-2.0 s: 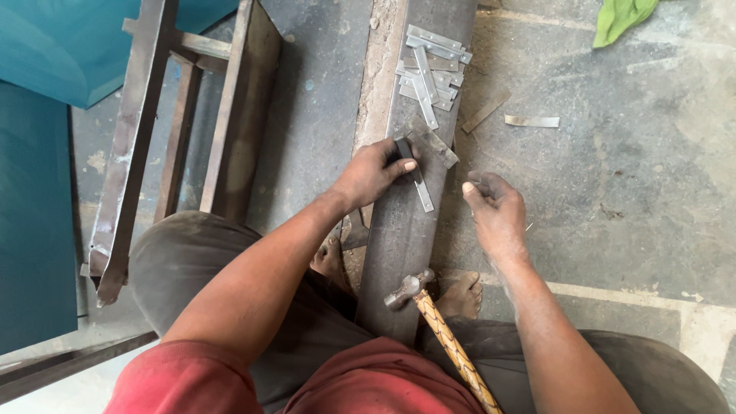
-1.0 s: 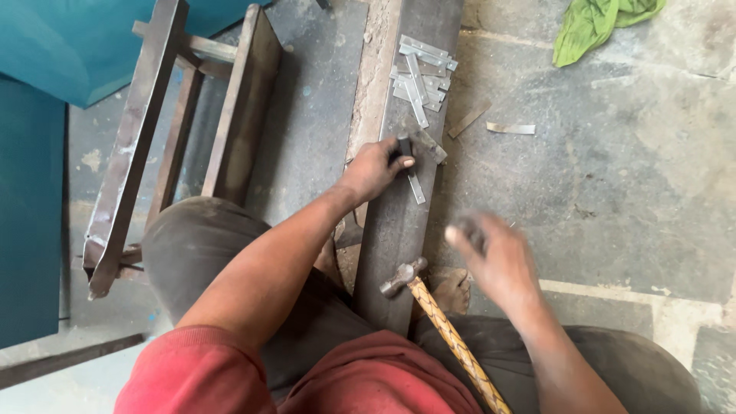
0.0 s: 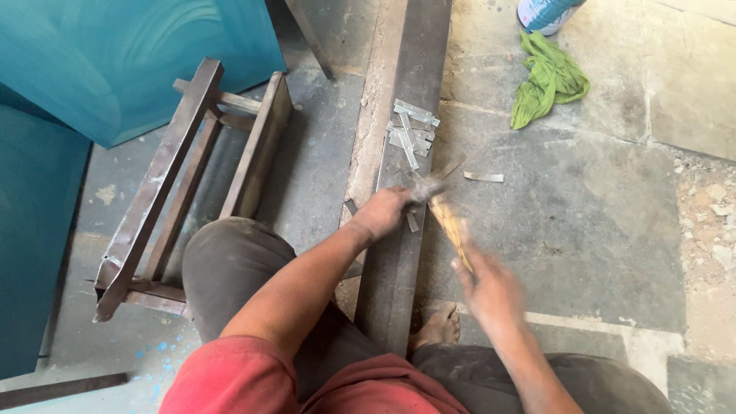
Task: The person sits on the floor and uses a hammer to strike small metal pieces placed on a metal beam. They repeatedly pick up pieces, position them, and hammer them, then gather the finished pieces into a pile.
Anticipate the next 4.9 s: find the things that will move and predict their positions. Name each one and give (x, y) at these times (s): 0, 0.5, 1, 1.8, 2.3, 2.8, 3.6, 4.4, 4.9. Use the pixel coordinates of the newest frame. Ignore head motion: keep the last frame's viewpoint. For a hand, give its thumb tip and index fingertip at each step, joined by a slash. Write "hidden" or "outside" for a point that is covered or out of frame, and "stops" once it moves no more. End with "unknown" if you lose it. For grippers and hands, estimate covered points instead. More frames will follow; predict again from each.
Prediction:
ball-peen hammer with yellow patterned handle: (455, 233) (701, 330) (451, 335) hidden hidden (437, 346) stops
dark steel punch: (411, 201) (419, 203) (404, 185) (368, 188) (354, 192) (355, 191) (357, 195) (361, 199) (357, 210)
small silver metal strip: (412, 221) (412, 221) (412, 221) (399, 203) (408, 182) (417, 162) (414, 144) stops
small silver metal strip: (486, 268) (486, 268) (486, 268) (486, 268) (486, 268) (486, 268) (489, 270) (435, 222) (406, 223)
left hand: (408, 205)/(418, 201) (415, 208)/(426, 194) (410, 188)/(403, 183) (381, 173)/(367, 185) (360, 182)/(352, 196) (361, 187)/(357, 204) (365, 193)/(363, 209) (368, 191)/(365, 209) (368, 203)/(366, 228)
right hand: (455, 263)/(471, 223) outside/(680, 326) (441, 335)/(442, 305) (414, 232)/(419, 221) (420, 219)/(423, 212) (427, 161)/(429, 157) (484, 256)/(499, 259) (433, 222)/(438, 215) (442, 206)/(447, 206)

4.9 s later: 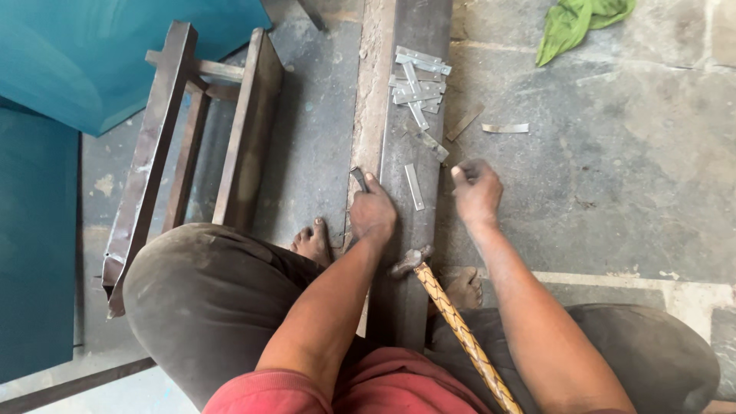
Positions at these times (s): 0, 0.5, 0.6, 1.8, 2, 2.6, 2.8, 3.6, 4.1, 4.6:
dark steel punch: (359, 179) (361, 175) (362, 176) (409, 138) (426, 145) (417, 140) (415, 146) (417, 155) (411, 158) (404, 157)
dark metal template strip: (430, 143) hidden hidden (426, 179) (427, 179) (431, 184) (427, 187) (421, 195) stops
left hand: (369, 171)/(370, 198) (370, 170)/(361, 193) (369, 171)/(357, 194) (430, 171)/(415, 157) (450, 176)/(437, 161) (421, 166)/(412, 154) (415, 167)/(407, 157) (407, 169)/(408, 158) (403, 168)/(404, 159) (401, 168)/(401, 159)
right hand: (454, 166)/(459, 165) (444, 147)/(441, 142) (450, 150)/(446, 146) (441, 204)/(442, 200) (451, 198)/(454, 213) (436, 213)/(444, 194) (433, 215)/(440, 192) (422, 219)/(428, 194) stops

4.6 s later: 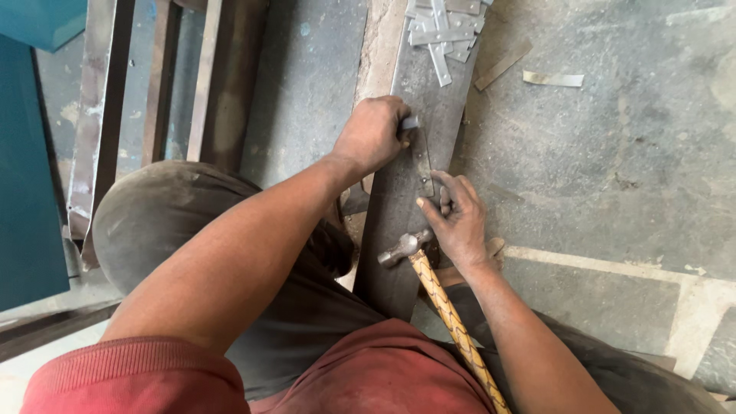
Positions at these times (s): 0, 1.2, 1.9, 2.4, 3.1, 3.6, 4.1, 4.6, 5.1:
dark steel punch: (408, 123) (403, 118) (402, 117) (401, 116) (402, 118) (404, 116) (397, 88) (408, 120) (408, 120)
left hand: (403, 136)/(403, 125) (404, 140)/(400, 128) (407, 137)/(400, 127) (406, 136)/(401, 123) (405, 137)/(403, 121) (404, 142)/(396, 123) (404, 112)/(402, 88) (417, 140)/(416, 129) (417, 140)/(416, 131)

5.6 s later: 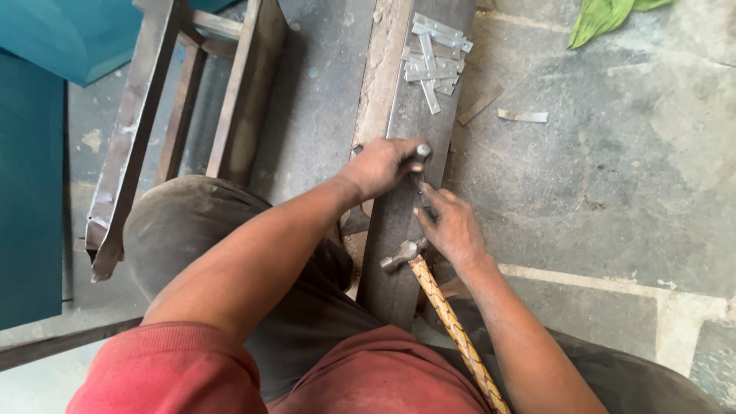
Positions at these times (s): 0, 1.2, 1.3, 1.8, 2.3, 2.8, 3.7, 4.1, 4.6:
ball-peen hammer with yellow patterned handle: (450, 321) (483, 241) (476, 254) (443, 306) stops
dark steel punch: (420, 155) (423, 161) (423, 158) (392, 96) (391, 101) (377, 49) (410, 131) stops
dark metal template strip: (419, 184) (420, 184) (420, 184) (420, 184) (419, 175) (429, 141) stops
left hand: (421, 165)/(425, 155) (417, 169)/(433, 154) (417, 169)/(434, 153) (403, 105)/(395, 91) (400, 113)/(391, 106) (397, 60)/(387, 55) (417, 150)/(418, 140) stops
right hand: (417, 213)/(423, 184) (456, 241)/(489, 192) (455, 248)/(479, 193) (429, 271)/(436, 260) (415, 203)/(437, 198) (448, 170)/(447, 162) (462, 185)/(462, 185) (468, 187)/(469, 187) (461, 193)/(463, 194)

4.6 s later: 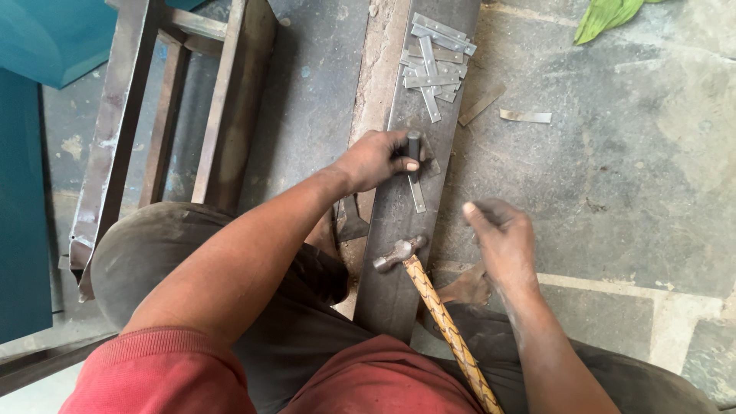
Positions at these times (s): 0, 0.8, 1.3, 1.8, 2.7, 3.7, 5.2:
ball-peen hammer with yellow patterned handle: (445, 321) (443, 328) (457, 328) outside outside (524, 269) (467, 259)
dark steel punch: (413, 148) (409, 153) (409, 151) (419, 167) (428, 174) (421, 203) (360, 177)
small silver metal strip: (416, 193) (416, 193) (416, 193) (416, 193) (416, 193) (416, 193) (391, 203)
left hand: (418, 169)/(420, 157) (414, 168)/(408, 154) (413, 169)/(411, 155) (419, 179)/(423, 169) (419, 180)/(425, 172) (424, 213)/(419, 195) (387, 220)/(362, 200)
right hand: (462, 211)/(464, 211) (431, 346)/(439, 308) (443, 343)/(452, 306) outside (614, 359)/(697, 320) (501, 284)/(510, 272) (459, 267)/(473, 257)

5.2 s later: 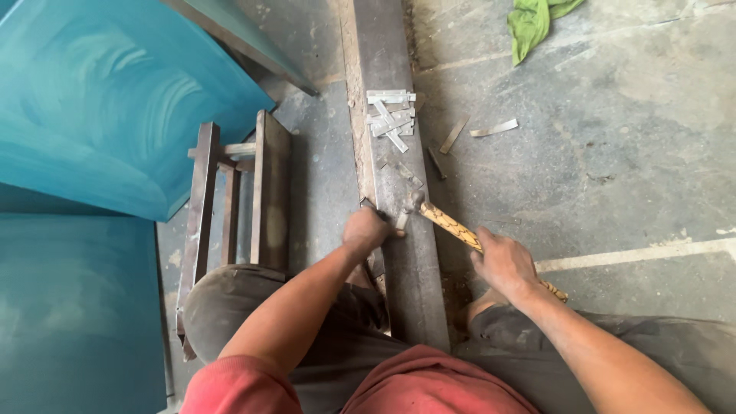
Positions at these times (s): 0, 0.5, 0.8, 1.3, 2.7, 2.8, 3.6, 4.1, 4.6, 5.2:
ball-peen hammer with yellow patterned handle: (474, 240) (490, 274) (463, 287) (475, 313) stops
dark steel punch: (370, 207) (359, 169) (376, 135) (374, 164) (324, 154) (318, 154) (367, 191) (374, 200) stops
dark metal template strip: (405, 173) (405, 173) (405, 173) (407, 170) (364, 152) (362, 154) (396, 194) (402, 200) stops
small silver metal strip: (401, 221) (372, 165) (391, 136) stops
small silver metal strip: hidden hidden hidden (501, 215) (427, 182) (413, 195) (407, 208) hidden hidden hidden
left hand: (402, 234)/(379, 226) (377, 185)/(361, 180) (386, 138)/(377, 135) (397, 166)/(366, 166) (341, 143)/(335, 152) (336, 145)/(330, 151) (382, 190)/(374, 193) (387, 200)/(374, 202) stops
right hand: (473, 253)/(483, 240) (475, 277)/(478, 234) (461, 297)/(471, 281) (518, 212)/(521, 206) (440, 191)/(441, 190) (426, 200)/(428, 197) (423, 228)/(432, 198) (427, 216)/(433, 194) (431, 219)/(428, 208) (428, 213)/(424, 201)

